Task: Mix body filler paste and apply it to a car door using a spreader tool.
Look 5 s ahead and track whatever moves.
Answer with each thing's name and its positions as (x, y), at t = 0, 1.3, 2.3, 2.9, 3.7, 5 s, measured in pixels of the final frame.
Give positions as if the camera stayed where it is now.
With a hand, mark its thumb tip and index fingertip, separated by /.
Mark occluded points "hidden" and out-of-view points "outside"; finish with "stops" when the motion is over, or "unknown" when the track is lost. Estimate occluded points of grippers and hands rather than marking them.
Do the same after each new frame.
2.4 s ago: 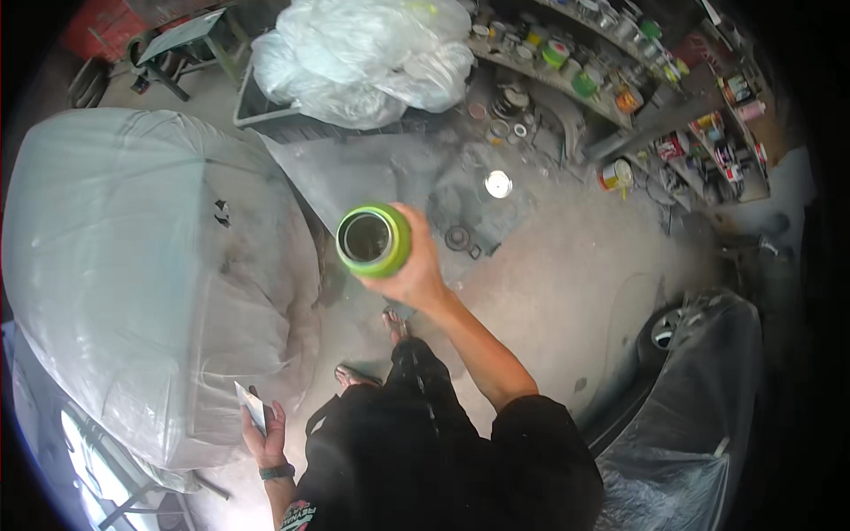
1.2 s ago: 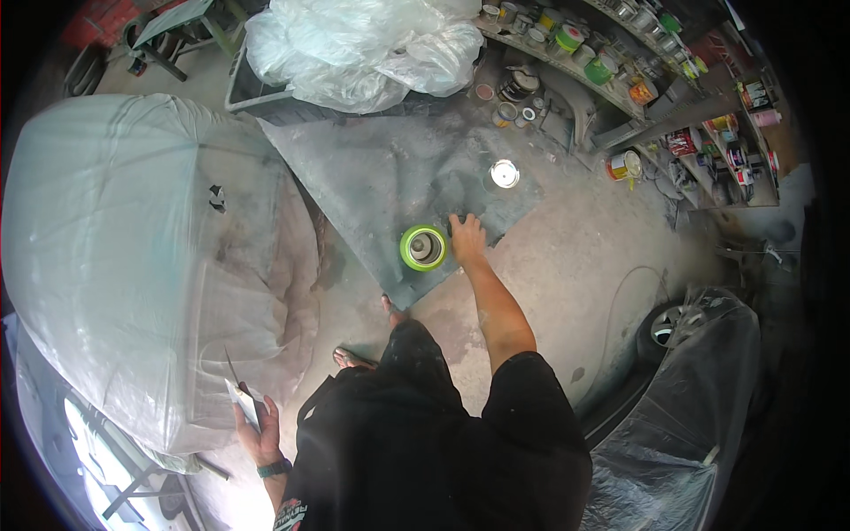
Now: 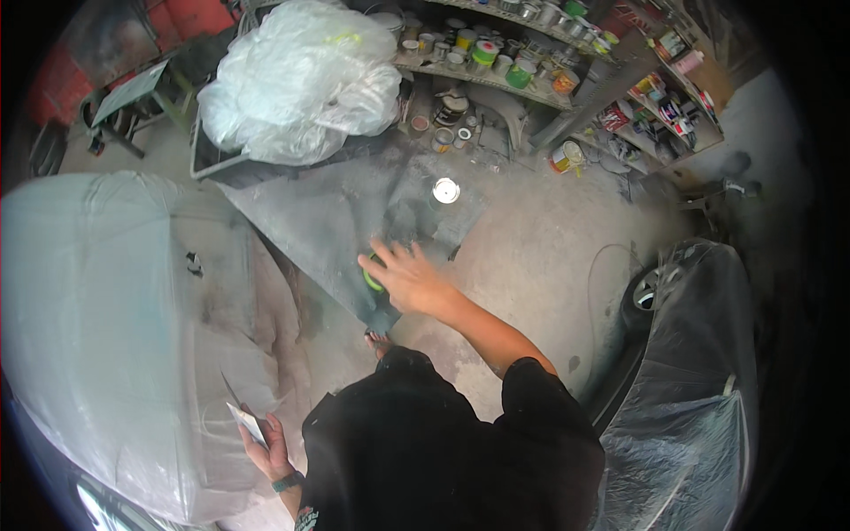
shiny metal spreader: (248, 425) (277, 481) outside outside outside outside
left hand: (240, 425)/(238, 410) (270, 489)/(265, 476) outside outside outside outside
right hand: (382, 288)/(368, 252) (324, 338)/(312, 296) outside outside outside outside

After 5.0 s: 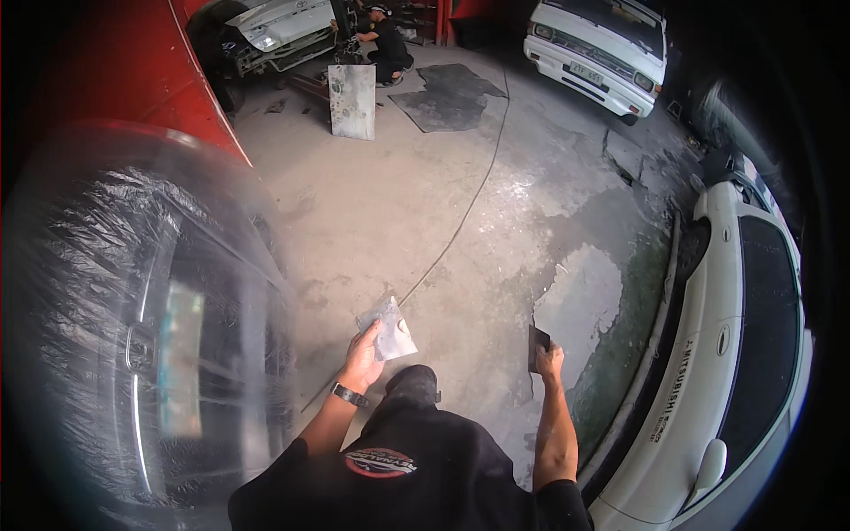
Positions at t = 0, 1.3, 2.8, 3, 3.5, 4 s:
shiny metal spreader: (388, 331) (506, 84) (540, 57) (539, 58) (560, 64) (561, 64)
darker metal spreader: (538, 349) (561, 97) (547, 60) (545, 59) (567, 66) (567, 70)
left hand: (378, 323)/(387, 318) (502, 79)/(505, 83) (538, 54)/(541, 63) (538, 56)/(542, 62) (559, 64)/(559, 65) (560, 64)/(560, 66)
right hand: (539, 349)/(540, 348) (566, 100)/(564, 96) (554, 69)/(549, 58) (550, 67)/(547, 57) (573, 62)/(570, 66) (569, 65)/(566, 68)

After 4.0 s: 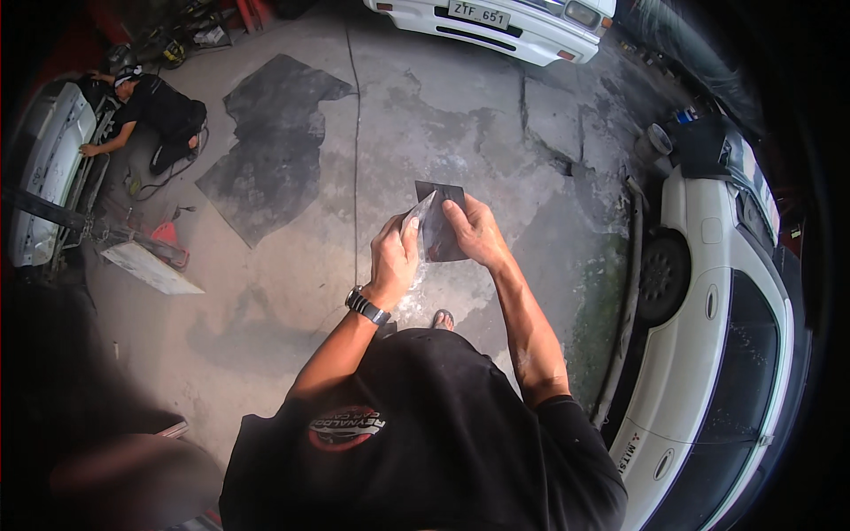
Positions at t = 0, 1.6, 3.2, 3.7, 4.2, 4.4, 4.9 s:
shiny metal spreader: (420, 212) (419, 218) (630, 90) (633, 66) (643, 47) (650, 42) (665, 53)
darker metal spreader: (442, 223) (402, 249) (630, 95) (636, 68) (648, 48) (651, 44) (671, 61)
left hand: (414, 224)/(416, 222) (414, 232)/(419, 237) (628, 82)/(636, 99) (631, 57)/(634, 70) (639, 38)/(644, 50) (650, 38)/(653, 49) (667, 53)/(665, 55)
right hand: (449, 201)/(440, 202) (459, 240)/(454, 230) (630, 103)/(631, 100) (639, 73)/(639, 72) (648, 49)/(648, 49) (651, 47)/(651, 46) (675, 59)/(673, 62)

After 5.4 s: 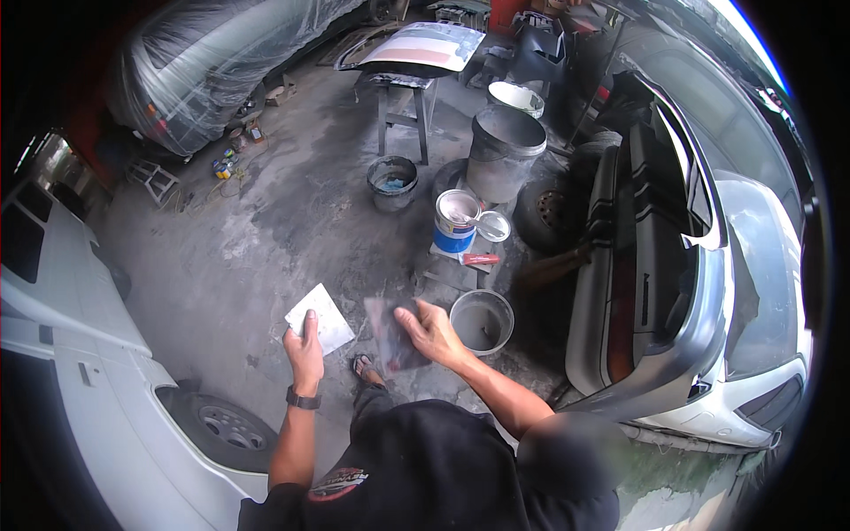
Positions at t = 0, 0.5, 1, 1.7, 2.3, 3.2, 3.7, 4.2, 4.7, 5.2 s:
shiny metal spreader: (320, 320) (278, 253) (294, 144) (343, 109) (327, 90) (335, 119) (371, 130) (386, 134) (396, 146) (433, 170)
darker metal spreader: (394, 335) (293, 243) (299, 146) (351, 103) (338, 114) (385, 126) (391, 121) (402, 124) (410, 136) (440, 157)
long metal mixing stick: (473, 223) (473, 223) (473, 223) (473, 223) (473, 223) (473, 223) (473, 223) (462, 206) (447, 189) (457, 209)
left hand: (318, 317)/(320, 316) (291, 266)/(296, 261) (278, 146)/(307, 140) (337, 108)/(347, 109) (320, 94)/(324, 96) (340, 109)/(347, 116) (374, 118)/(380, 126) (391, 127)/(388, 134) (401, 137)/(405, 144) (438, 160)/(440, 168)
right hand: (392, 326)/(402, 317) (307, 254)/(302, 243) (302, 160)/(299, 148) (348, 100)/(349, 100) (345, 96)/(348, 103) (396, 120)/(392, 128) (425, 175)/(417, 187) (476, 207)/(476, 214) (450, 187)/(455, 189) (463, 207)/(464, 216)

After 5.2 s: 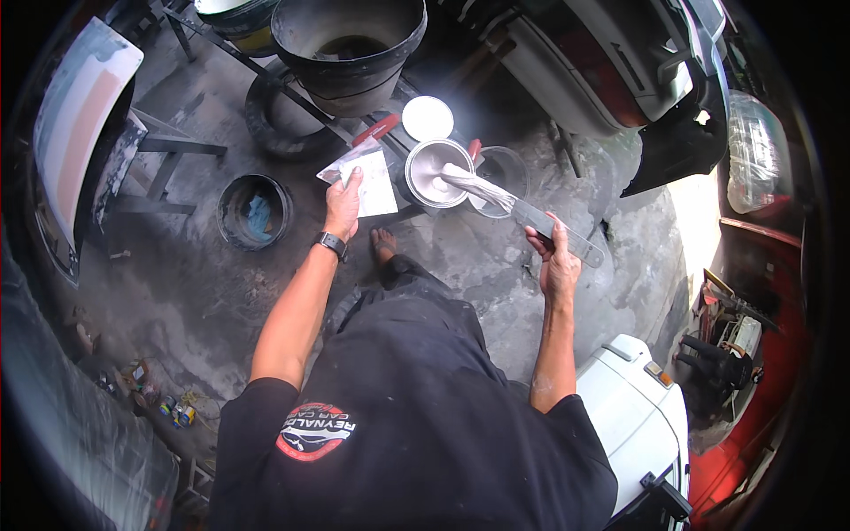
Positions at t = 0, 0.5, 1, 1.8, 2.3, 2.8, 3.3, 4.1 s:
shiny metal spreader: (372, 187) (418, 166) (437, 164) (423, 171) (437, 183) (428, 171) (372, 212) (257, 344)
darker metal spreader: (345, 162) (392, 131) (413, 138) (405, 139) (458, 146) (430, 129) (362, 178) (242, 298)
long metal mixing stick: (521, 212) (563, 218) (505, 247) (584, 227) (549, 244) (514, 264) (504, 202) (488, 207)
left hand: (358, 170)/(368, 170) (406, 143)/(417, 156) (432, 137)/(446, 143) (403, 143)/(424, 144) (427, 143)/(447, 147) (412, 140)/(432, 144) (345, 191)/(367, 189) (230, 333)/(243, 315)
right hand: (560, 224)/(546, 216) (627, 252)/(607, 235) (521, 284)/(524, 266) (654, 295)/(638, 264) (596, 296)/(589, 268) (550, 321)/(550, 302) (537, 209)/(526, 202) (371, 197)/(374, 202)

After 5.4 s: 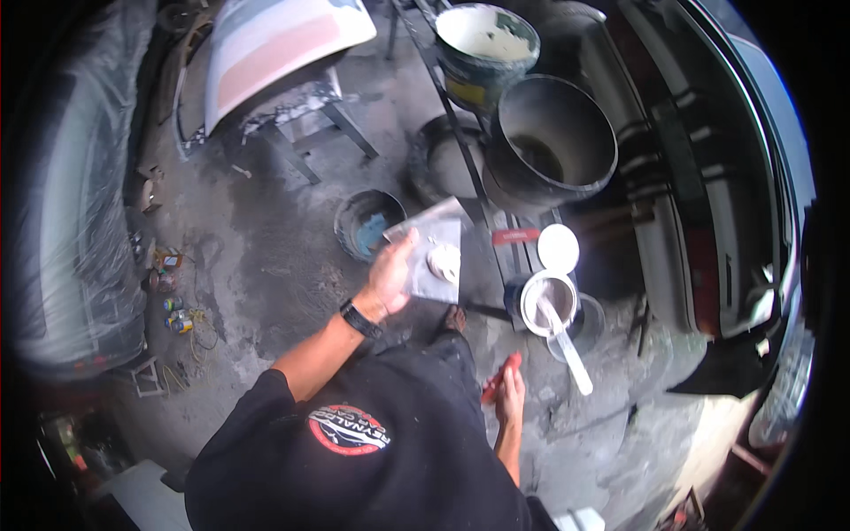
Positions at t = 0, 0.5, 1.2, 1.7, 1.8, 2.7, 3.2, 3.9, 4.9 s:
shiny metal spreader: (436, 263) (403, 257) (404, 314) (401, 317) (396, 315) (386, 305) (387, 302) (390, 304) (387, 309)
darker metal spreader: (432, 219) (386, 193) (409, 245) (401, 247) (395, 239) (394, 241) (410, 237) (411, 240) (411, 250)
red hardener tube: (502, 377) (439, 357) (459, 348) (445, 348) (472, 332) (492, 334) (475, 366) (460, 361) (476, 362)
left hand: (413, 231)/(435, 230) (362, 209)/(395, 203) (391, 265)/(418, 271) (389, 269)/(418, 278) (383, 266)/(410, 279) (380, 263)/(405, 273) (372, 252)/(407, 258) (376, 257)/(406, 263) (374, 261)/(404, 266)
right hand: (508, 367)/(502, 366) (451, 356)/(439, 302) (474, 343)/(475, 326) (467, 343)/(466, 335) (484, 327)/(485, 314) (466, 335)/(505, 309) (475, 347)/(454, 311) (446, 338)/(440, 322) (470, 328)/(466, 339)

